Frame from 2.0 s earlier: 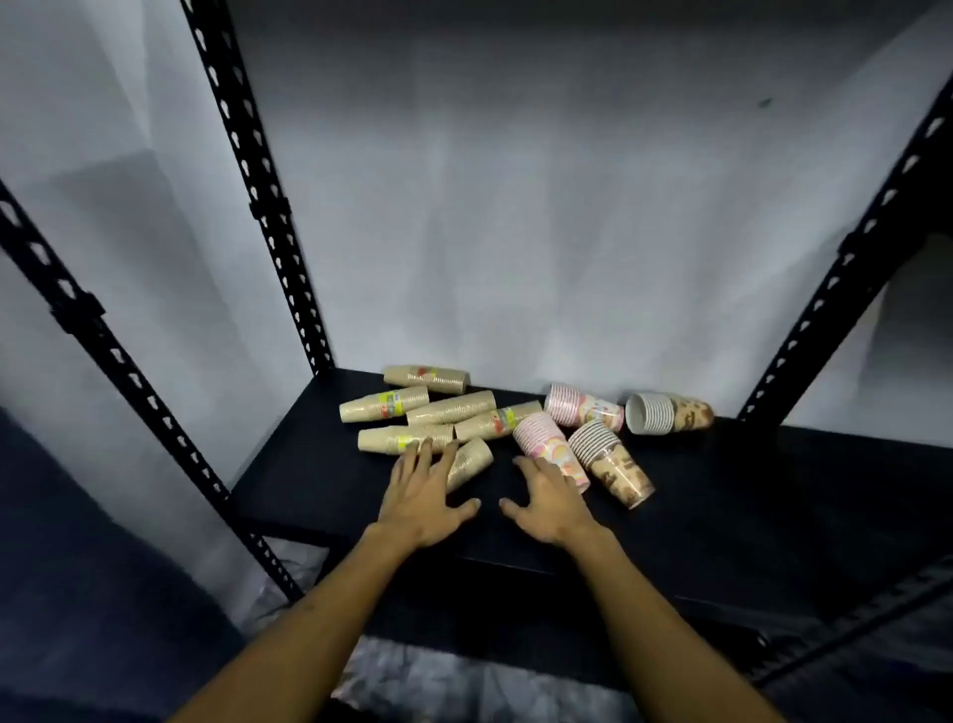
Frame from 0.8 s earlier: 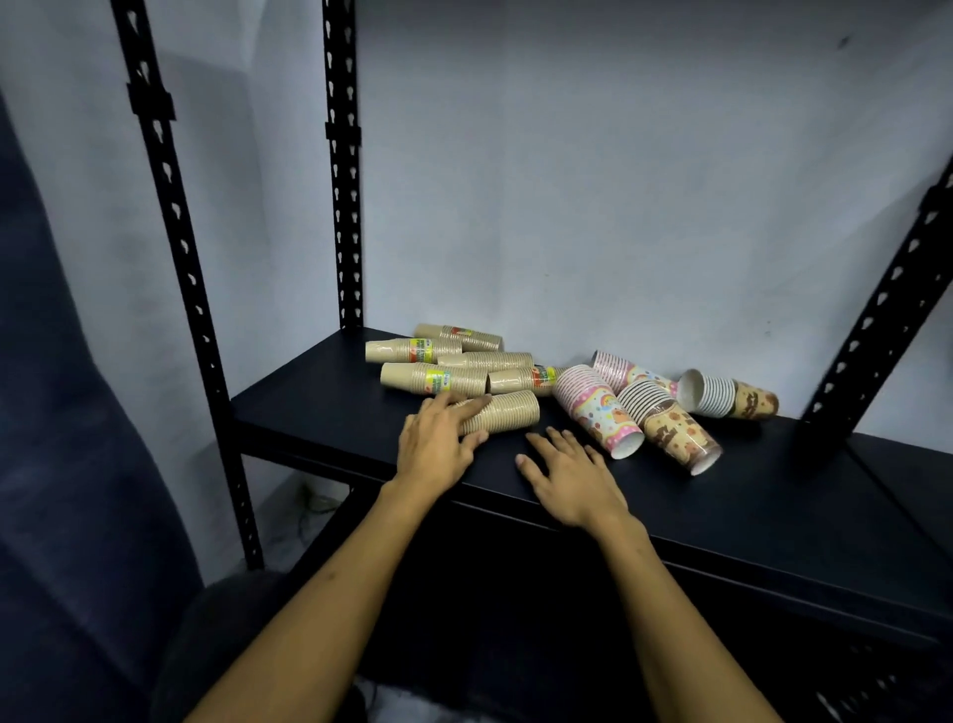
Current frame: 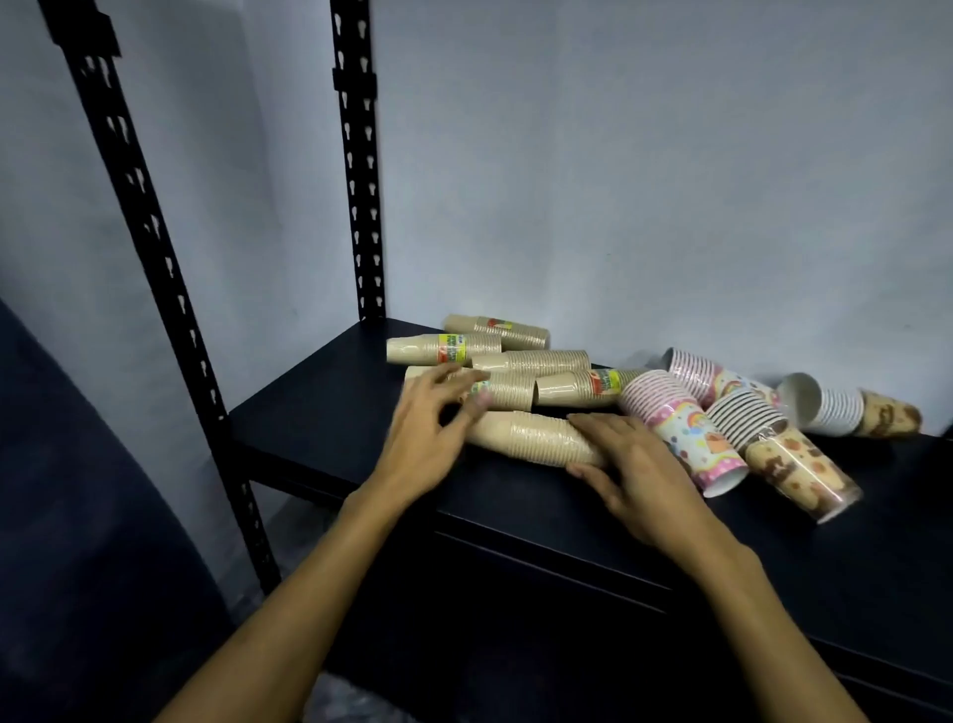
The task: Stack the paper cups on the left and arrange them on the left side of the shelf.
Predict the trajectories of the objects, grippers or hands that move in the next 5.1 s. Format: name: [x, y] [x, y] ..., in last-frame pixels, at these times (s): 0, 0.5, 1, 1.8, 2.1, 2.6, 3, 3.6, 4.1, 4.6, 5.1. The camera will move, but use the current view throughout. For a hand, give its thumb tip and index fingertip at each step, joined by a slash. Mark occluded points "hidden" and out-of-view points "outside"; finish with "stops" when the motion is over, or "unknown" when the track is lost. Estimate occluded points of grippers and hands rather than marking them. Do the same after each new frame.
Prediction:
tan paper cup stack: [533, 438] [556, 433] [580, 413] [607, 412] [605, 411] [600, 409] [591, 409] [543, 402] [414, 369] [381, 342] [374, 337]
tan paper cup stack: [469, 389] [469, 385] [486, 385] [509, 391] [517, 391] [518, 395] [521, 398] [490, 398] [365, 369] [335, 345] [329, 342]
left hand: [487, 398]/[484, 371] [447, 380]/[426, 361] [478, 371]/[471, 312] [516, 460]/[501, 388] [533, 462]/[511, 401] [536, 465]/[514, 403] [539, 473]/[513, 411] [511, 470]/[483, 410] [393, 437]/[362, 378] [364, 396]/[327, 363] [355, 391]/[314, 358]
right hand: [571, 468]/[571, 419] [581, 473]/[597, 419] [601, 448]/[603, 424] [575, 466]/[612, 407] [577, 461]/[602, 415] [575, 467]/[607, 418] [573, 467]/[592, 421] [519, 457]/[548, 411] [403, 420]/[430, 362] [369, 394]/[388, 358] [368, 393]/[385, 362]

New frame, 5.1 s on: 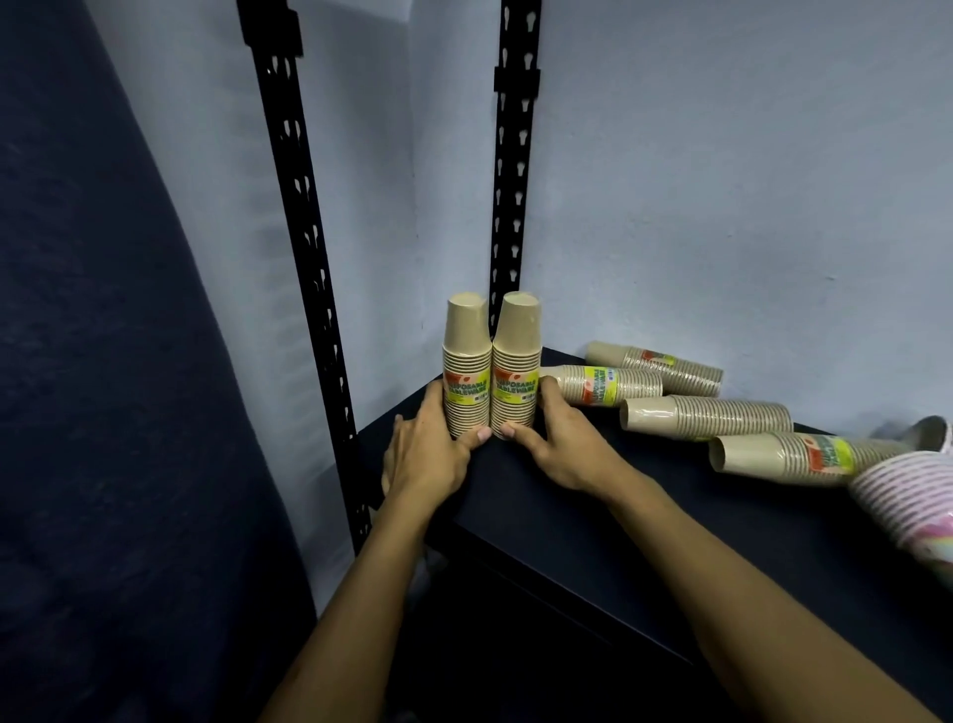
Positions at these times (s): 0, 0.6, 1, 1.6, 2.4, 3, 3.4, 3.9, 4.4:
tan paper cup stack: [804, 458] [804, 458] [804, 458] [792, 452] [814, 430] [807, 431] [805, 435] [811, 439] [812, 441]
left hand: [487, 423]/[446, 381] [489, 460]/[427, 426] [653, 533]/[624, 479] [687, 448]/[687, 397] [738, 390]/[714, 348] [735, 474]/[720, 396] [747, 493]/[715, 420] [750, 509]/[705, 424] [758, 515]/[713, 433]
right hand: [502, 428]/[521, 393] [558, 484]/[570, 448] [707, 543]/[711, 502] [800, 502]/[773, 423] [806, 439]/[817, 389] [777, 463]/[794, 409] [762, 483]/[801, 430] [760, 502]/[796, 426] [761, 503]/[781, 431]

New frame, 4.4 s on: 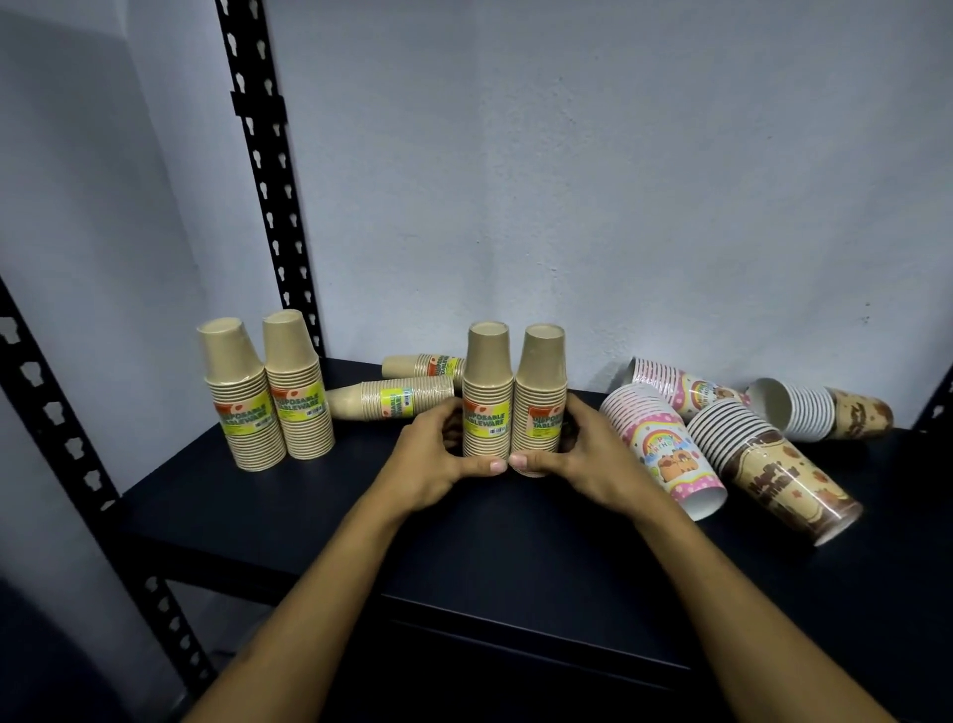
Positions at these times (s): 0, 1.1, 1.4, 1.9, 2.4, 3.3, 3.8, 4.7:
tan paper cup stack: [487, 398] [317, 435] [247, 433] [235, 424] [233, 418] stops
tan paper cup stack: [539, 400] [372, 425] [298, 420] [283, 412] [277, 408] [290, 400] stops
tan paper cup stack: [392, 400] [392, 400] [392, 400] [392, 400] [392, 400] [392, 400] [393, 392] [443, 413]
tan paper cup stack: [436, 368] [436, 368] [436, 368] [436, 368] [436, 368] [436, 368] [445, 369] [482, 402]
left hand: [512, 469]/[484, 410] [358, 515]/[326, 441] [294, 505]/[249, 457] [275, 485]/[232, 458] [272, 476]/[219, 451] [445, 496]/[420, 447] [452, 391]/[429, 370] [460, 394]/[431, 391]
right hand: [508, 459]/[528, 397] [355, 491]/[377, 416] [290, 485]/[317, 423] [274, 471]/[307, 422] [270, 473]/[303, 424] [466, 482]/[469, 449] [484, 380]/[501, 354] [490, 409]/[511, 416]

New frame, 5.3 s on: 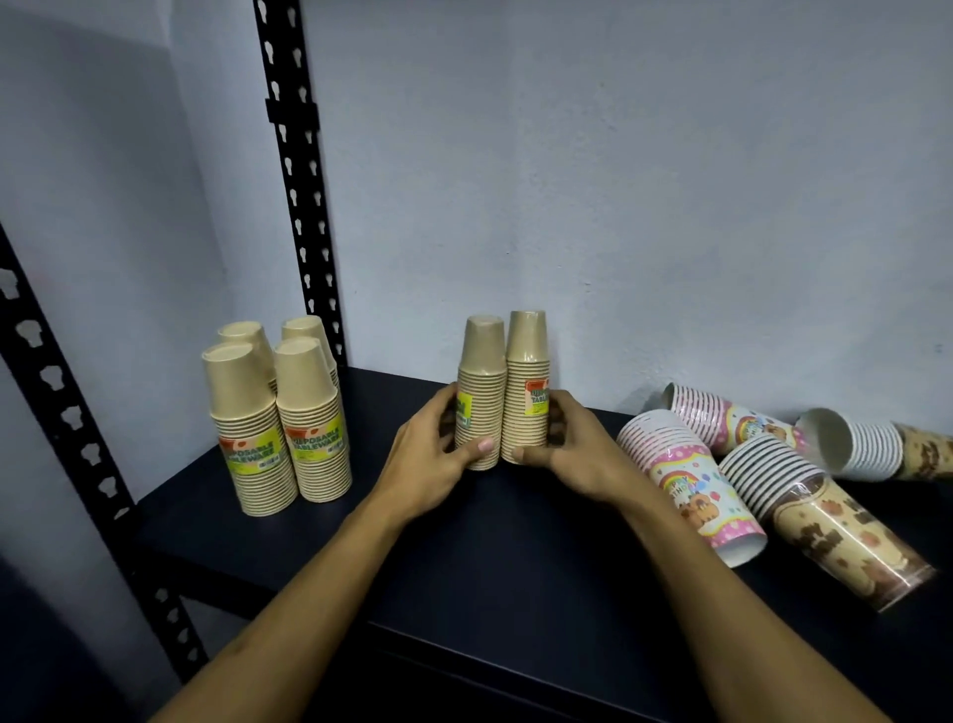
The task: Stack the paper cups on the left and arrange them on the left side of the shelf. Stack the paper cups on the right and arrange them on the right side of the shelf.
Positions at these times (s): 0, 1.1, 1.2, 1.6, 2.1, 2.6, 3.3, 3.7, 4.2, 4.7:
tan paper cup stack: [479, 394] [477, 397] [477, 396] [476, 396] [464, 406] [294, 483] [242, 460] [250, 450] stops
tan paper cup stack: [526, 388] [527, 396] [528, 395] [527, 395] [516, 404] [369, 460] [323, 442] [323, 435] stops
left hand: [490, 444]/[474, 387] [494, 463]/[473, 409] [505, 464]/[469, 408] [496, 463]/[471, 410] [490, 475]/[460, 421] [343, 561]/[283, 501] [290, 525]/[231, 491] [290, 515]/[239, 491] [285, 541]/[201, 500] [484, 691]/[430, 582]
right hand: [515, 459]/[527, 401] [511, 468]/[522, 411] [507, 468]/[523, 409] [518, 460]/[524, 410] [501, 472]/[513, 414] [352, 551]/[362, 468] [302, 517]/[337, 462] [302, 504]/[341, 461] [334, 541]/[389, 480] [585, 681]/[572, 583]

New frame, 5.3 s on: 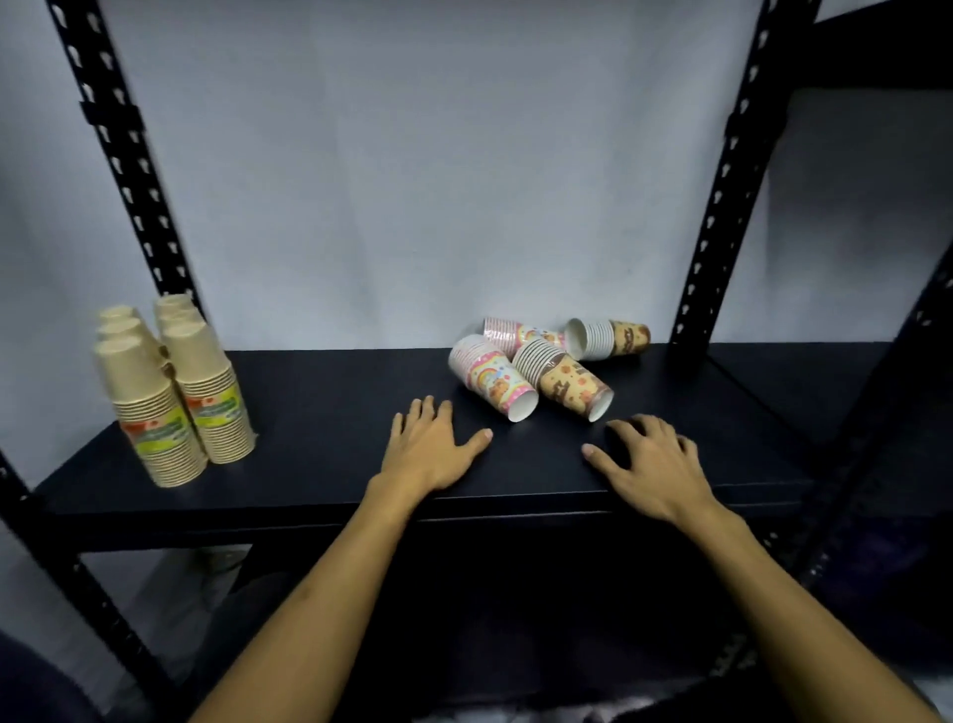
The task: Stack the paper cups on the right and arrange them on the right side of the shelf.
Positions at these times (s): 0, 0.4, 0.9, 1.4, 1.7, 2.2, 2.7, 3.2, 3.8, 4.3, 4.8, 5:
pink rainbow paper cup stack: [493, 377] [493, 377] [509, 382] [608, 356] [602, 364] [599, 365] [597, 365] [592, 364] [621, 372] [671, 368] stops
brown birthday paper cup stack: [563, 379] [563, 379] [580, 374] [664, 356] [658, 365] [656, 369] [653, 369] [650, 370] [684, 379] [736, 376] stops
left hand: [488, 429]/[445, 401] [484, 432]/[446, 392] [502, 409]/[518, 350] [624, 364]/[604, 338] [616, 367]/[596, 351] [620, 409]/[591, 356] [615, 399]/[594, 361] [599, 399]/[581, 350] [629, 404]/[617, 357] [673, 402]/[651, 357] [675, 393]/[635, 349] [673, 403]/[628, 352]
right hand: [588, 447]/[606, 428] [569, 424]/[621, 398] [592, 409]/[610, 373] [672, 346]/[690, 322] [662, 346]/[669, 327] [642, 399]/[663, 363] [638, 394]/[655, 357] [636, 397]/[659, 356] [666, 407]/[696, 364] [719, 403]/[751, 361] [715, 396]/[742, 363] [707, 405]/[761, 382]

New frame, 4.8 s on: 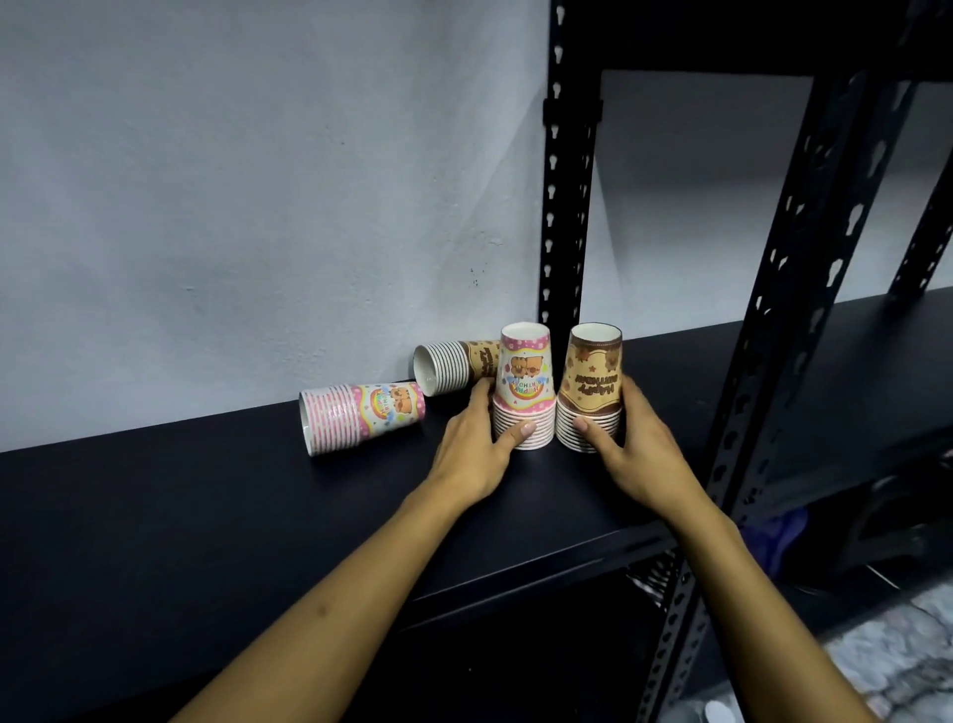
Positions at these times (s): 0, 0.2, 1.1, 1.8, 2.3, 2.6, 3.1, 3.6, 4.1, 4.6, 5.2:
pink rainbow paper cup stack: [362, 414] [362, 414] [320, 403] [259, 360] [248, 375] [245, 379] [259, 379] [266, 383] [279, 415] [405, 455] [545, 431]
brown birthday paper cup stack: [460, 364] [460, 364] [460, 364] [451, 358] [366, 360] [363, 363] [361, 364] [356, 372] [383, 401] [507, 437] [610, 429]
left hand: [535, 423]/[488, 375] [533, 437]/[478, 380] [365, 428]/[350, 369] [312, 390]/[279, 350] [317, 400]/[269, 369] [319, 415]/[270, 369] [309, 420]/[282, 378] [311, 415]/[282, 386] [330, 449]/[302, 409] [436, 490]/[410, 435] [541, 470]/[508, 429]
right hand: [576, 421]/[600, 376] [570, 433]/[624, 393] [404, 472]/[426, 451] [426, 332]/[474, 353] [353, 389]/[384, 343] [342, 394]/[388, 343] [346, 399]/[378, 352] [338, 409]/[377, 366] [358, 442]/[409, 396] [476, 486]/[523, 422] [568, 477]/[614, 426]

